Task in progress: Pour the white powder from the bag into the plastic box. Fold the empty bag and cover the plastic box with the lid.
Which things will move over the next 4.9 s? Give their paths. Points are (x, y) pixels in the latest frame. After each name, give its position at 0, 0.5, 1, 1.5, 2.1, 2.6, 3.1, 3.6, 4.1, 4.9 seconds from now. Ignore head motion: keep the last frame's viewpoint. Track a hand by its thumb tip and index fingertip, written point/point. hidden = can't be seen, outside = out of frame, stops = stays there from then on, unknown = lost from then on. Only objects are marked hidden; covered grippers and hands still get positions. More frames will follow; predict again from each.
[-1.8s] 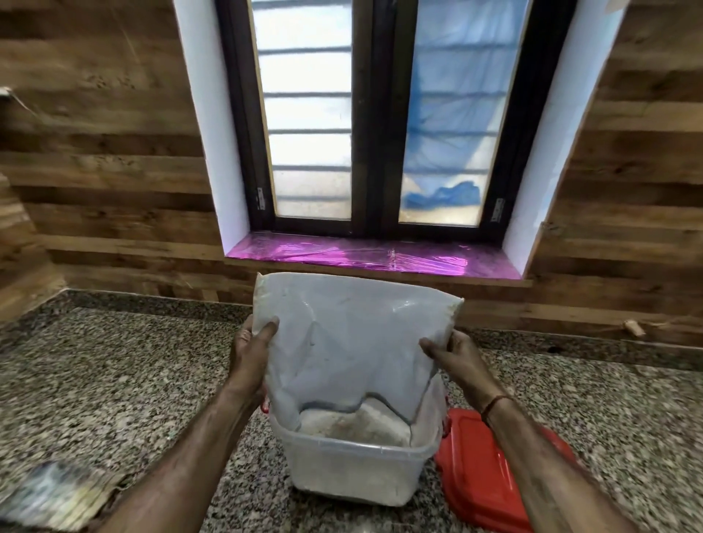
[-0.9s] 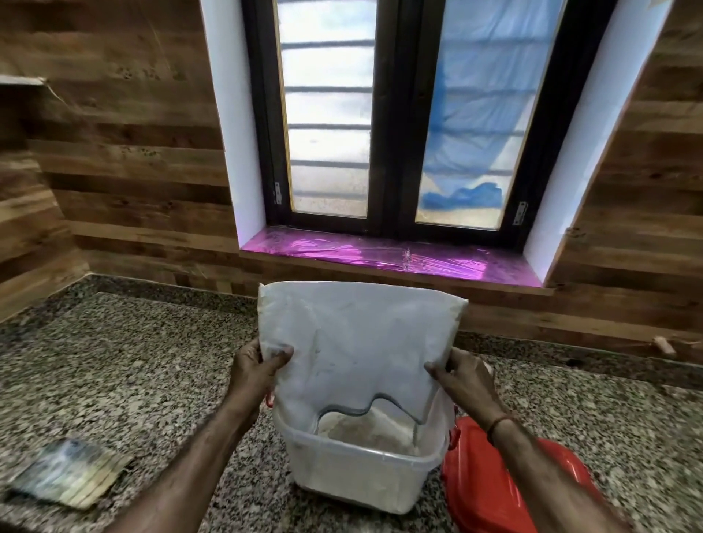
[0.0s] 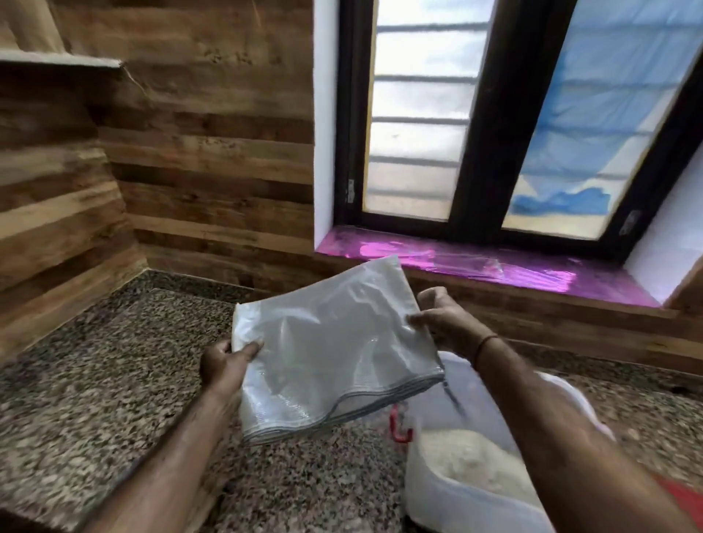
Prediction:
white translucent plastic bag: (333, 349) (288, 386) (302, 415) stops
red plastic lid: (683, 500) (683, 500) (683, 500) (683, 500) (683, 500) (629, 528) (624, 528) outside (521, 402) (501, 424)
left hand: (263, 345)/(255, 346) (231, 390)/(231, 371) (255, 417)/(241, 386) (371, 324)/(348, 302) (649, 444)/(573, 395) (630, 452)/(605, 446) (630, 453)/(606, 449) (622, 394)/(560, 374) (498, 371)/(439, 354) (454, 374)/(414, 364)
right hand: (406, 323)/(414, 307) (352, 379)/(345, 372) (343, 424)/(361, 405) (408, 334)/(421, 311) outside outside outside outside (611, 410)/(604, 403) (575, 431)/(605, 442)

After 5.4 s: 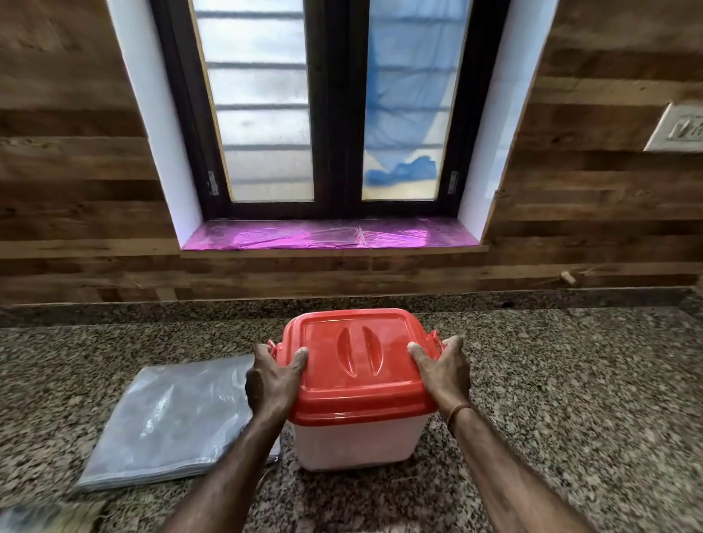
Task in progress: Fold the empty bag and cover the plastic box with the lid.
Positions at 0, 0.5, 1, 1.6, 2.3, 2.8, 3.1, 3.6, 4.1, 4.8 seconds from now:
white translucent plastic bag: (185, 418) (185, 418) (185, 418) (185, 418) (185, 418) (198, 409) (208, 401) (231, 403) (233, 443) (209, 355)
clear plastic box with red latches: (358, 437) (358, 438) (370, 365) (373, 341) (390, 329) stops
red plastic lid: (358, 360) (359, 361) (371, 300) (375, 281) (381, 276) stops
left hand: (306, 349)/(273, 346) (307, 350)/(286, 355) (334, 294)/(321, 301) (346, 270)/(330, 275) (250, 340)/(223, 342) (150, 417)/(101, 424) (148, 442)/(134, 445) (177, 424)/(144, 420) (187, 431)/(173, 438) (157, 365)/(145, 394)
right hand: (408, 343)/(437, 347) (410, 342)/(423, 351) (413, 289)/(420, 307) (412, 269)/(418, 283) (318, 316)/(328, 293) (251, 419)/(278, 416) (277, 380)/(282, 382) (260, 425)/(270, 423) (284, 424)/(284, 436) (273, 359)/(272, 368)

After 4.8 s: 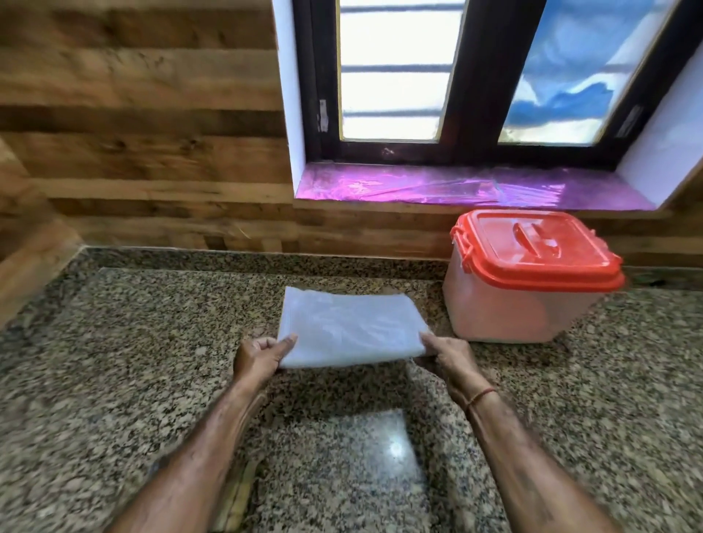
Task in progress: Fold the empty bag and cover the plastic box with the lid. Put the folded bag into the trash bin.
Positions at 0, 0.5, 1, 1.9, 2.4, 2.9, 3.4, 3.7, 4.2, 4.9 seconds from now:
white translucent plastic bag: (351, 327) (349, 419) (367, 420) (362, 381) (355, 391) (311, 473) outside outside outside outside
left hand: (299, 335)/(284, 363) (300, 400)/(283, 414) (325, 422)/(298, 395) (331, 371)/(329, 378) (322, 422)/(315, 422) (279, 511)/(279, 511) outside outside outside outside
right hand: (419, 337)/(418, 347) (418, 422)/(429, 417) (398, 418)/(393, 412) (405, 366)/(405, 377) (399, 402)/(402, 409) (368, 453)/(362, 468) outside outside outside outside

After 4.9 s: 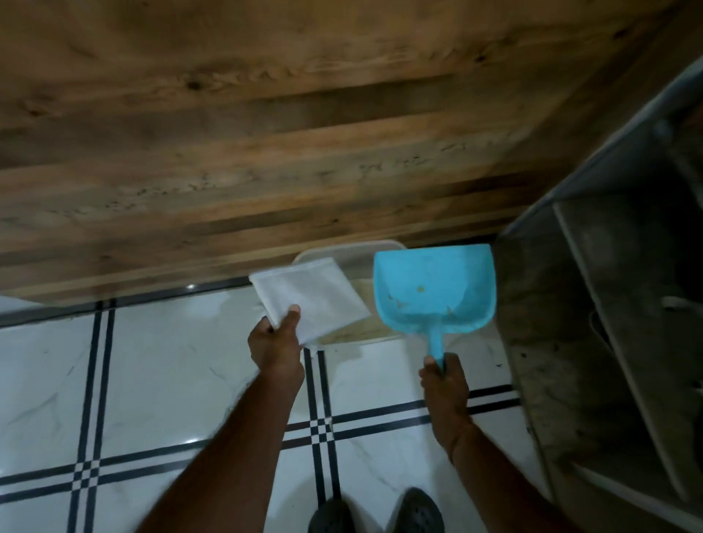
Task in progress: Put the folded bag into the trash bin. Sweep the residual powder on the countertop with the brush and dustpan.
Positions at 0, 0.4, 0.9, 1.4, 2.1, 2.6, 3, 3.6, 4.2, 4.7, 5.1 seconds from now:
white translucent plastic bag: (309, 298) (346, 293) hidden hidden hidden hidden hidden hidden hidden hidden hidden
blue plastic dustpan: (435, 289) (469, 331) hidden hidden hidden hidden hidden hidden hidden hidden hidden
left hand: (300, 308)/(295, 315) (356, 313)/(339, 313) (617, 372)/(524, 323) unknown
right hand: (426, 361)/(428, 367) (463, 396)/(467, 406) outside unknown

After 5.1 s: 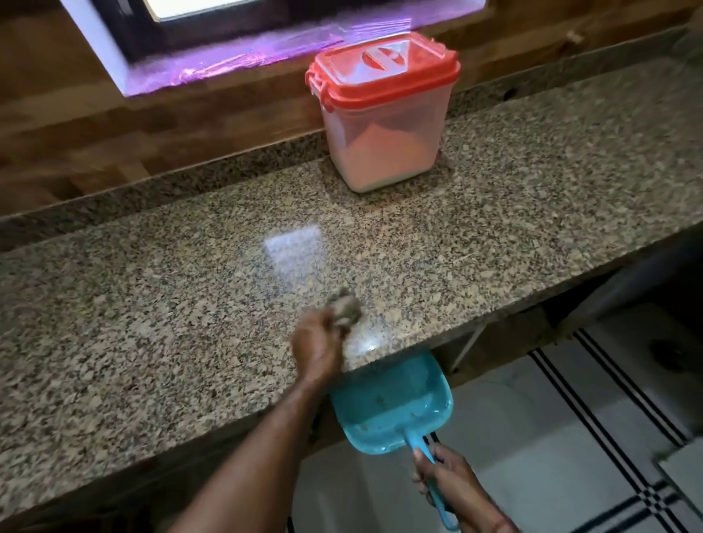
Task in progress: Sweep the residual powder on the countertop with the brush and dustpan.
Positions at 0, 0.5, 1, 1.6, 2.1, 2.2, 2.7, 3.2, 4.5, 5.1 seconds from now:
blue plastic dustpan: (391, 402) (411, 378) (427, 361) (446, 360) (466, 349) (478, 342) (490, 344) (491, 353) (445, 374) (463, 366)
dirty checkered cloth rag: (344, 310) (372, 263) (398, 245) (418, 212) (475, 219) (425, 201) (512, 211) (507, 284) (433, 299) (487, 275)
left hand: (347, 306)/(346, 314) (373, 261)/(373, 273) (396, 250)/(392, 256) (428, 207)/(429, 220) (479, 223)/(482, 229) (421, 202)/(417, 205) (509, 210)/(504, 216) (484, 284)/(482, 286) (416, 300)/(418, 304) (472, 273)/(468, 275)
right hand: (413, 453)/(415, 469) (427, 412)/(427, 421) (442, 389)/(443, 393) (462, 391)/(459, 399) (483, 380)/(480, 392) (496, 376)/(493, 383) (531, 381)/(532, 388) (533, 399)/(541, 406) (469, 421)/(468, 430) (489, 409)/(486, 417)

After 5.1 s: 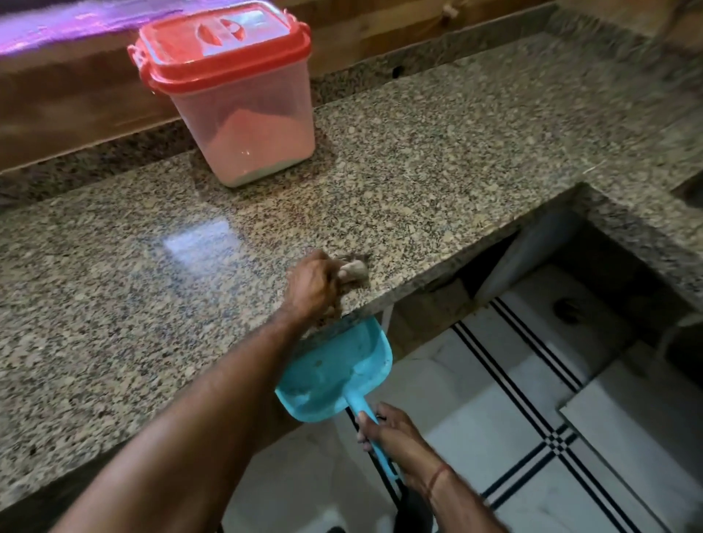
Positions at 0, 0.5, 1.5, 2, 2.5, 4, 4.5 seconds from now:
blue plastic dustpan: (335, 369) (345, 363) (326, 397) (307, 416) outside outside outside
dirty checkered cloth rag: (349, 271) (304, 322) (337, 298) (291, 352) outside outside outside
left hand: (340, 270)/(340, 271) (291, 318)/(288, 333) (325, 288)/(322, 306) (282, 358)/(286, 368) outside outside outside
right hand: (359, 412)/(357, 420) (369, 405)/(367, 410) (358, 438)/(358, 445) (346, 461)/(347, 470) outside outside outside

